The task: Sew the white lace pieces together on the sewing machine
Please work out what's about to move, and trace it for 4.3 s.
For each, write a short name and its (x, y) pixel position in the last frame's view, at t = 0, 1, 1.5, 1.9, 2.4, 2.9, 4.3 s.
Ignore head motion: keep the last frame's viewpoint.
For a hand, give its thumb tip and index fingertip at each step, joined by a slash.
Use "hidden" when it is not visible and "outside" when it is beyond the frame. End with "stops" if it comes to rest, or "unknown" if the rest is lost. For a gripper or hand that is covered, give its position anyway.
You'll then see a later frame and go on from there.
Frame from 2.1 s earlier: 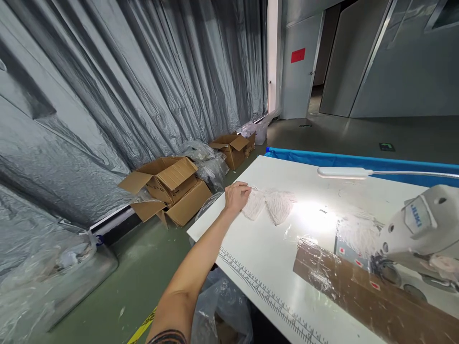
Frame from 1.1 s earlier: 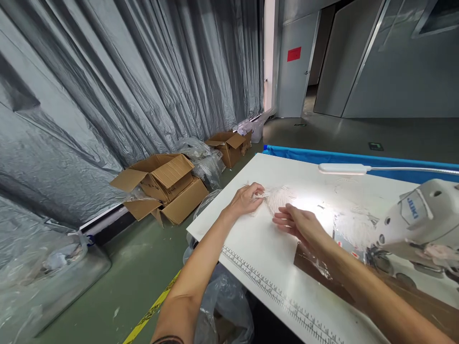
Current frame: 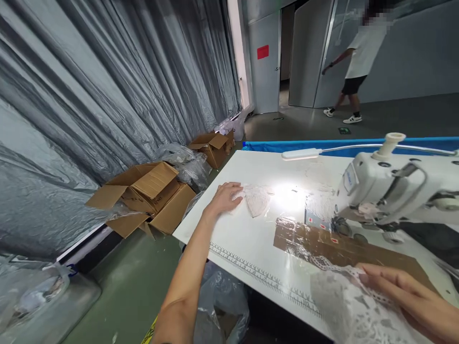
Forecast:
white lace piece: (355, 308) outside (353, 310) (345, 258) (336, 253) (313, 252) (310, 248)
left hand: (241, 198)/(245, 191) outside (330, 285)/(319, 287) (319, 241)/(320, 237) (327, 249)/(321, 237) (306, 247)/(307, 230) (306, 239)/(299, 221)

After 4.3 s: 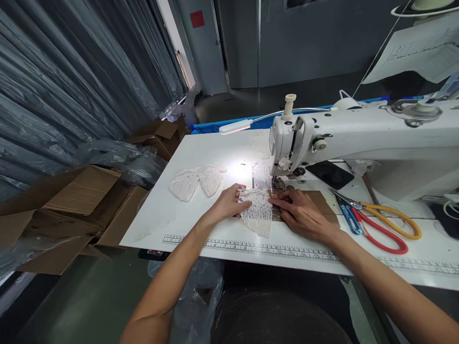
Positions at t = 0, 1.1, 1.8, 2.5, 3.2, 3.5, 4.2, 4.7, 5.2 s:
white lace piece: (257, 210) (256, 210) (258, 209) (261, 215) (264, 203) (266, 203) (265, 201) (265, 201) (266, 196)
left hand: (253, 204)/(247, 191) (251, 198)/(245, 188) (255, 230)/(256, 228) (266, 205)/(270, 199) (269, 198)/(272, 190) (269, 200)/(273, 189) (271, 200)/(274, 189) (271, 200)/(273, 198) (272, 199)/(272, 189)
right hand: (284, 212)/(268, 201) (283, 218)/(267, 212) (283, 218)/(267, 212) (282, 218)/(267, 212) (284, 211)/(271, 200) (284, 211)/(272, 201) (283, 211)/(273, 200) (284, 211)/(273, 201) (283, 204)/(271, 192)

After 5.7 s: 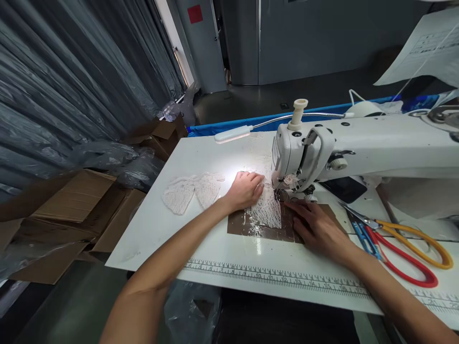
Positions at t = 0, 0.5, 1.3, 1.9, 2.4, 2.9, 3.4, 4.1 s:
white lace piece: (266, 205) (268, 204) (268, 202) (268, 200) (267, 201) (267, 202) (269, 200) (266, 195)
left hand: (262, 187)/(264, 183) (274, 228)/(270, 224) (273, 213)/(273, 213) (275, 217)/(275, 218) (274, 222)/(273, 223) (272, 221)/(269, 225) (273, 235)/(272, 228) (274, 232)/(275, 219)
right hand: (295, 221)/(284, 205) (308, 224)/(293, 212) (287, 227)/(274, 217) (288, 230)/(273, 220) (296, 223)/(280, 219) (292, 219)/(277, 207) (289, 219)/(277, 208) (290, 217)/(276, 204)

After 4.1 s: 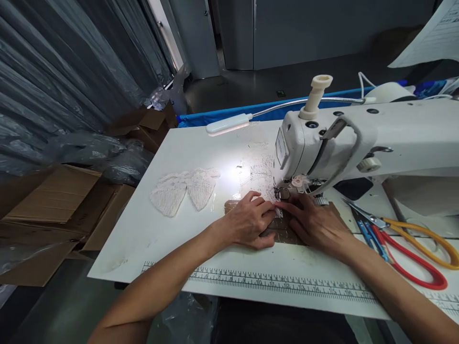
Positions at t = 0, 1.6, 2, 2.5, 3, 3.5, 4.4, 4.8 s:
white lace piece: (265, 192) (260, 181) (259, 175) (261, 172) stops
white lace piece: (186, 189) (186, 189) (186, 189) (186, 189) (187, 194) (180, 194) (262, 273) (285, 242)
left hand: (274, 234)/(275, 219) (278, 226)/(277, 196) (279, 220)/(279, 188) (263, 205)/(259, 174) (163, 185)/(168, 184) (164, 183)/(165, 179) (283, 291)/(285, 276) (256, 220)/(252, 218)
right hand: (291, 216)/(276, 202) (297, 205)/(291, 202) (298, 213)/(290, 198) unknown

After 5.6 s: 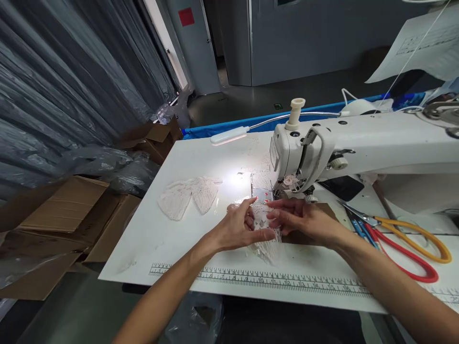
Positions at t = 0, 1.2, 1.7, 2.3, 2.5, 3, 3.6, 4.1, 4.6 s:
white lace piece: (265, 229) (261, 228) (259, 228) (262, 230) (263, 231) (265, 219) stops
left hand: (272, 233)/(259, 200) (262, 221)/(251, 203) (259, 215)/(249, 201) (261, 213)/(260, 207) (274, 228)/(276, 221) (275, 220)/(274, 207) (273, 215)/(274, 202) (273, 216)/(274, 202) (274, 216)/(274, 212)
right hand: (275, 212)/(270, 210) (293, 234)/(274, 217) (291, 242)/(274, 228) (291, 242)/(273, 228) (292, 240)/(273, 227) (292, 233)/(274, 221) (289, 228)/(275, 216) stops

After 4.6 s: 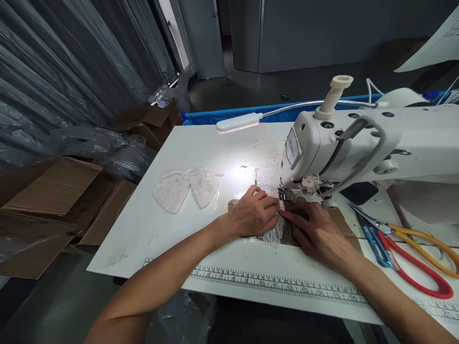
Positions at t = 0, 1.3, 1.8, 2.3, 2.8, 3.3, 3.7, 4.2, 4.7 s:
white lace piece: (270, 214) (267, 202) (271, 202) (271, 202) (271, 199) (270, 200) (270, 200) (268, 198) (268, 192)
left hand: (279, 216)/(278, 211) (265, 187)/(269, 175) (278, 223)/(273, 222) (279, 221)/(278, 220) (279, 221)/(279, 222) (278, 225)/(276, 226) (276, 226)/(274, 228) (274, 238)/(274, 228) (276, 234)/(276, 219)
right hand: (296, 227)/(280, 213) (311, 227)/(296, 207) (301, 239)/(290, 221) (292, 224)/(287, 220) (294, 238)/(276, 226) (295, 216)/(281, 204) (294, 221)/(280, 208) (294, 222)/(279, 212) (294, 217)/(278, 206)

